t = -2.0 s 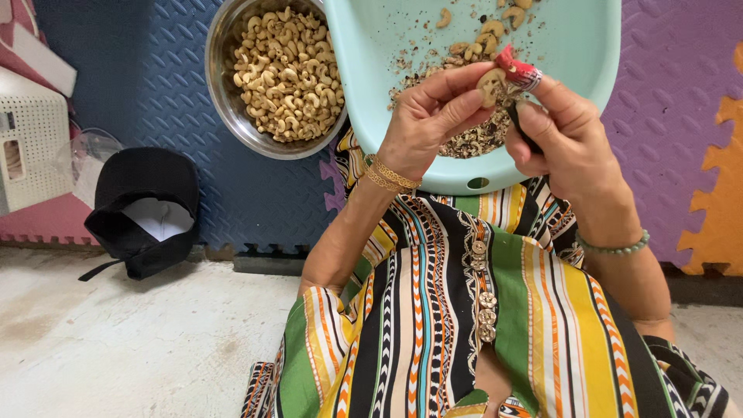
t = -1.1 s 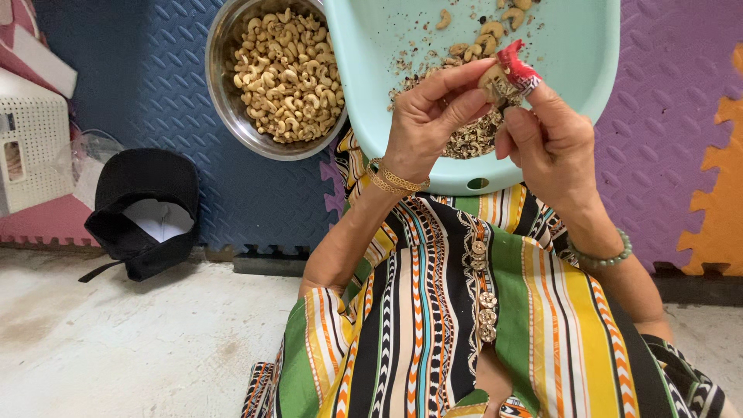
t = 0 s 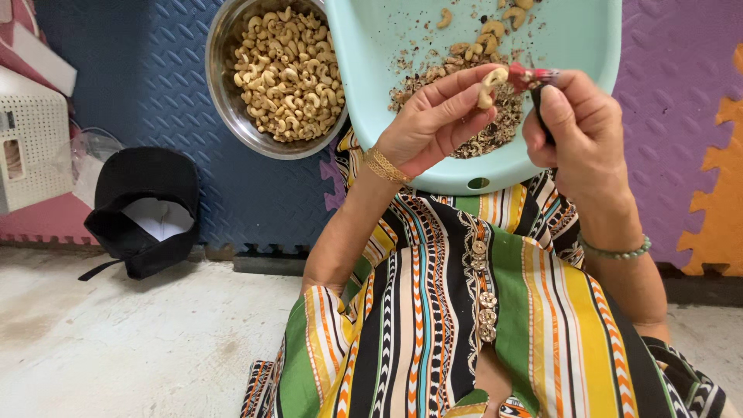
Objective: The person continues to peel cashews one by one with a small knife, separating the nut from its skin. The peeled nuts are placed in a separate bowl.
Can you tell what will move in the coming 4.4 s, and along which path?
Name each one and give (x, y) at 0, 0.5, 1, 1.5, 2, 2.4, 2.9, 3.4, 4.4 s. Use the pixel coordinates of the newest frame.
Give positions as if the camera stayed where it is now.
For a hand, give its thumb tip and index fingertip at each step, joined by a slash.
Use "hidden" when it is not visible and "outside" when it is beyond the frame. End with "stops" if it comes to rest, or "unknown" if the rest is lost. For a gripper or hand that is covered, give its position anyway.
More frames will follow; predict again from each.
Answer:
small black-handled knife: (537, 99) (536, 101) (554, 112) (553, 94) (513, 134) (519, 137) (513, 141) (506, 143) (515, 126)
cashew nut: (490, 86) (468, 88) (497, 118) (497, 106) (479, 107) (487, 112) (487, 115) (485, 116) (487, 108)
left hand: (473, 98)/(495, 70) (453, 103)/(485, 71) (481, 124)/(506, 95) (492, 129)/(496, 97) (473, 128)/(485, 89) (478, 134)/(494, 95) (477, 140)/(488, 98) (477, 142)/(486, 99) (481, 134)/(485, 91)
right hand: (547, 91)/(531, 95) (543, 90)/(521, 60) (502, 114)/(518, 78) (517, 101)/(510, 85) (516, 141)/(504, 142) (514, 142)/(509, 137) (511, 152)/(521, 106) (508, 146)/(498, 102) (510, 134)/(498, 96)

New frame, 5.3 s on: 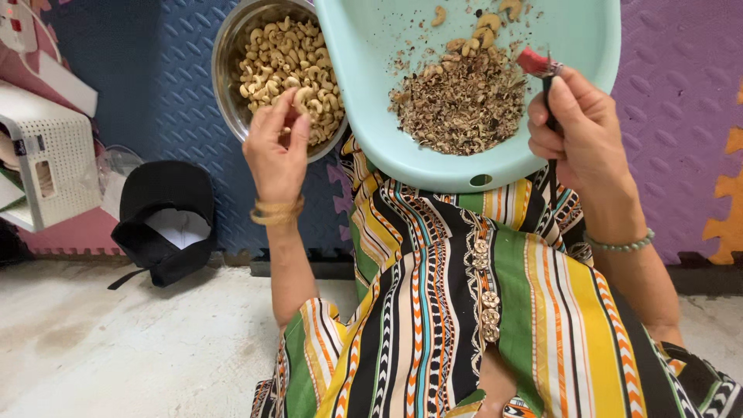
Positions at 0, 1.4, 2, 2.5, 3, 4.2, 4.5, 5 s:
small black-handled knife: (548, 95) (508, 111) (507, 116) (518, 112) (530, 102) (513, 114) (524, 103) (543, 100)
left hand: (306, 115)/(294, 89) (472, 96)/(490, 71) (472, 104)/(488, 74) (474, 107)/(490, 75) (487, 107)/(499, 77) (489, 116)/(493, 83) (486, 119)/(494, 83) (348, 79)/(333, 40)
right hand: (552, 83)/(528, 67) (508, 118)/(502, 76) (508, 123)/(504, 75) (537, 114)/(515, 96) (536, 106)/(529, 66) (521, 117)/(504, 110) (531, 107)/(526, 88) (523, 102)/(522, 63)

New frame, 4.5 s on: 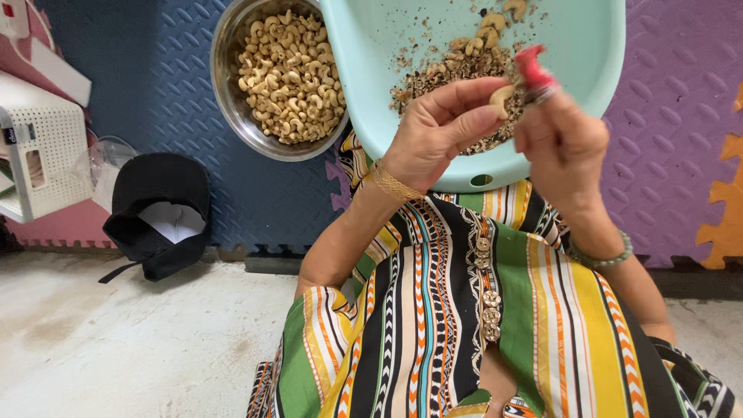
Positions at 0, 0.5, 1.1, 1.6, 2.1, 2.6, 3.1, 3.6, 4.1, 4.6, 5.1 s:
small black-handled knife: (528, 102) (546, 101) (551, 108) (536, 97) (511, 118) (510, 127) (543, 107) (569, 102) (567, 100) (519, 122) (516, 116)
cashew nut: hidden hidden hidden (469, 51) (466, 89) (475, 92) (412, 93) hidden hidden hidden hidden
left hand: (490, 117)/(500, 81) (351, 75)/(337, 35) outside (457, 66)/(473, 34) (452, 103)/(472, 69) (459, 104)/(478, 71) (400, 107)/(411, 75) (467, 25)/(480, 11) (492, 49)/(492, 44) (474, 98)/(495, 70) (478, 109)/(496, 79)
right hand: (535, 107)/(531, 88) (527, 102)/(526, 63) (524, 111)/(519, 115) (541, 95)/(522, 86) (511, 124)/(499, 111) (518, 123)/(503, 80) (548, 107)/(540, 67) (576, 93)/(560, 64) (576, 96)/(560, 66) (518, 127)/(516, 74) (525, 121)/(516, 107)

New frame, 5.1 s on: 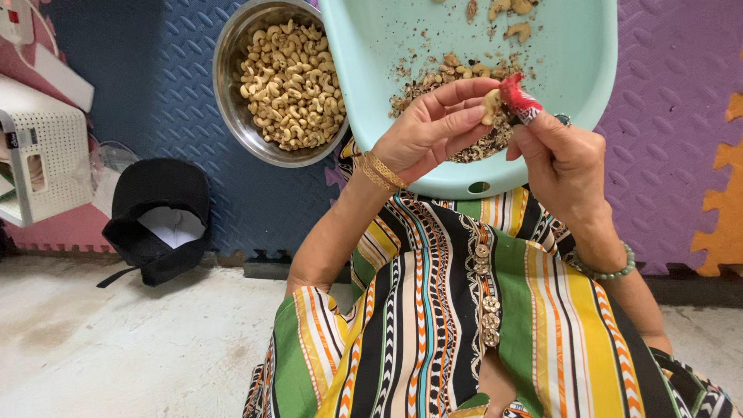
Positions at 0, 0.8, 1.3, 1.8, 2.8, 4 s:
small black-handled knife: (514, 122) (533, 95) (550, 96) (548, 100) (523, 117) (523, 113)
cashew nut: (491, 106) (418, 87) hidden hidden hidden hidden
left hand: (477, 115)/(494, 86) (424, 105)/(425, 75) (368, 55)/(367, 29) (495, 22)/(502, 8) (500, 105)/(518, 64) (500, 115)/(506, 74)
right hand: (522, 127)/(514, 113) (537, 93)/(524, 70) (556, 91)/(547, 61) (554, 96)/(545, 95) (532, 124)/(529, 104) (532, 122)/(525, 108)

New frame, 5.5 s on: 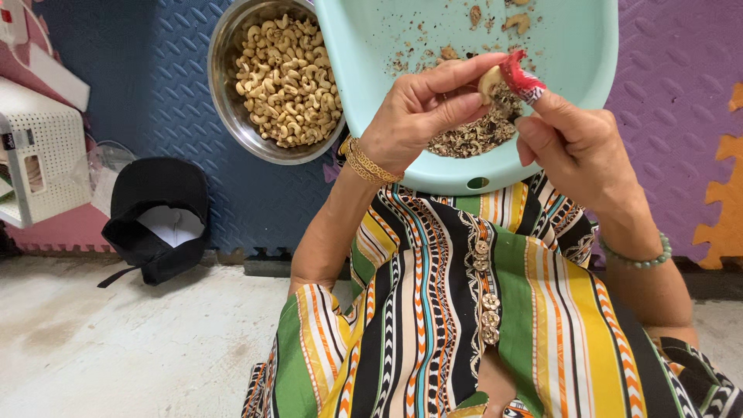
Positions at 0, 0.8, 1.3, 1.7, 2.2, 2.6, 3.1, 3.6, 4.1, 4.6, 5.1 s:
small black-handled knife: (518, 118) (518, 112) (509, 116) (532, 101) (538, 101) (538, 100) (552, 104) (528, 94) (520, 99) (516, 106) (509, 116)
cashew nut: (489, 84) (485, 90) (478, 86) (473, 86) (474, 91) (440, 95) hidden hidden hidden hidden hidden
cashew nut: hidden hidden hidden hidden hidden hidden hidden (450, 41) (459, 75) (469, 85) (474, 85)
left hand: (481, 102)/(502, 59) (473, 107)/(489, 68) (468, 105)/(485, 66) (461, 105)/(481, 60) (460, 103)/(480, 62) (424, 102)/(435, 66) (432, 54)/(445, 42) (451, 51)/(458, 35) (451, 79)/(469, 57) (462, 96)/(468, 66) (477, 100)/(479, 69)
right hand: (526, 120)/(517, 75) (517, 122)/(507, 84) (535, 123)/(501, 108) (541, 99)/(530, 85) (544, 99)/(531, 76) (546, 99)/(533, 72) (516, 113)/(528, 113) (536, 96)/(525, 121) (527, 104)/(516, 66) (523, 107)/(512, 71) (516, 115)/(505, 78)

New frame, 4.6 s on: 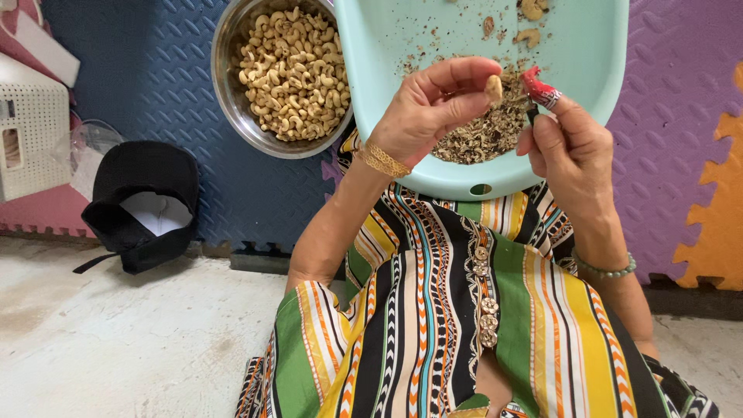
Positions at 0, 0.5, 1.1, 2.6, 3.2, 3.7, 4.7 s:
small black-handled knife: (533, 115) (527, 124) (526, 133) (524, 123) (532, 129) (546, 121) (567, 120)
cashew nut: (493, 89) (500, 90) (503, 96) (506, 85) (503, 92) (506, 101) hidden
left hand: (486, 100)/(494, 71) (502, 105)/(507, 75) (496, 100)/(506, 83) (504, 101)/(499, 80) (495, 90)/(503, 72) (493, 103)/(509, 76) (432, 83)/(443, 66)
right hand: (540, 116)/(532, 80) (535, 123)/(526, 87) (534, 130)/(518, 94) (530, 129)/(527, 92) (542, 128)/(526, 84) (556, 119)/(547, 79) (574, 116)/(558, 97)

